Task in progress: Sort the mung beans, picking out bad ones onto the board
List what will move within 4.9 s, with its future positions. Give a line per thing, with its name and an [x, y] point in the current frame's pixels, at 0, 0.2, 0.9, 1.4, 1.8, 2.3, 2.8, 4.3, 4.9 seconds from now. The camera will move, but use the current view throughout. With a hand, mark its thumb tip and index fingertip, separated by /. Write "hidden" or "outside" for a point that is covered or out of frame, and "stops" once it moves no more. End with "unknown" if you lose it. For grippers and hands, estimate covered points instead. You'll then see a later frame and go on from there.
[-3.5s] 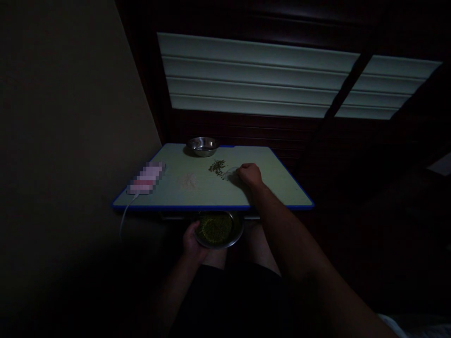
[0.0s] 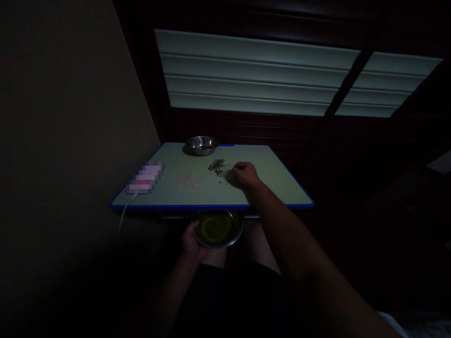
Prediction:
clear plastic scraper: [226, 172] [225, 173] [224, 170] [222, 171] [221, 172] [218, 174] [217, 176] [218, 188] [214, 196]
right hand: [233, 171]/[232, 174] [232, 172]/[230, 175] [231, 171]/[229, 173] [229, 171]/[228, 173] [228, 171]/[227, 174] [226, 172]/[225, 174] [224, 175]/[224, 176] [227, 191]/[225, 184] [224, 199]/[222, 192]

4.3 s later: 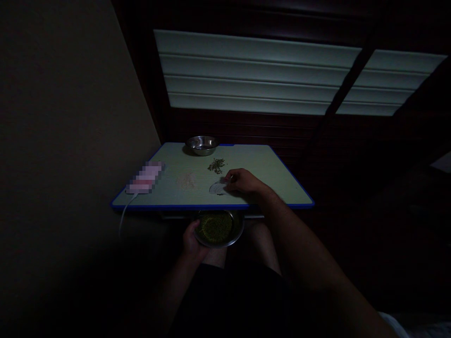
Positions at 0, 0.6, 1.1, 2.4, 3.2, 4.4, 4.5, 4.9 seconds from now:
clear plastic scraper: [218, 188] [215, 196] [214, 189] [225, 169] stops
right hand: [227, 191]/[225, 184] [224, 199]/[222, 192] [225, 190]/[224, 182] [232, 169]/[231, 169] stops

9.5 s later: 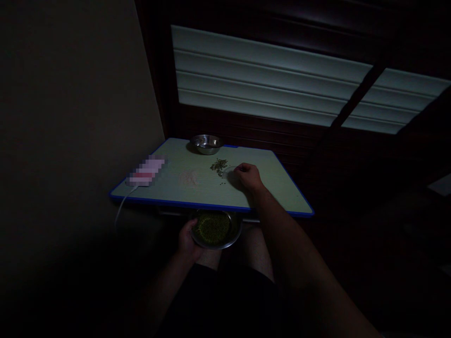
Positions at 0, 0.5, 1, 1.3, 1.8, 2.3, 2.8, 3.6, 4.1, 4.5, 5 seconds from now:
clear plastic scraper: [228, 172] [228, 173] [227, 174] [226, 176] [223, 179] [215, 190] [212, 196] [224, 166] [228, 168] [225, 173] [228, 171]
right hand: [236, 171]/[235, 173] [234, 171]/[234, 173] [235, 172]/[235, 174] [233, 173]/[233, 175] [230, 178]/[232, 179] [223, 191]/[226, 191] [223, 197]/[226, 197] [230, 170]/[233, 171] [235, 172]/[234, 171] [232, 173]/[232, 174] [236, 173]/[235, 174]

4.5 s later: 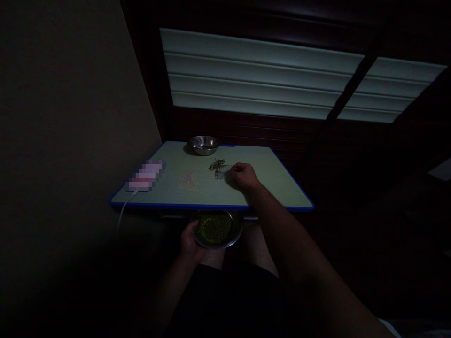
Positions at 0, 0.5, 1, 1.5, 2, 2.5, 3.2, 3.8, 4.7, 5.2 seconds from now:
clear plastic scraper: [223, 173] [227, 171] [226, 173] [225, 174] [222, 178] [223, 171] [219, 174] [215, 179] [212, 196] [212, 198]
right hand: [230, 173]/[230, 174] [235, 172]/[233, 173] [233, 173]/[232, 174] [231, 175]/[230, 175] [229, 176]/[230, 177] [231, 173]/[230, 175] [226, 175]/[227, 176] [222, 179]/[225, 181] [223, 197]/[226, 199] [223, 198]/[227, 199]

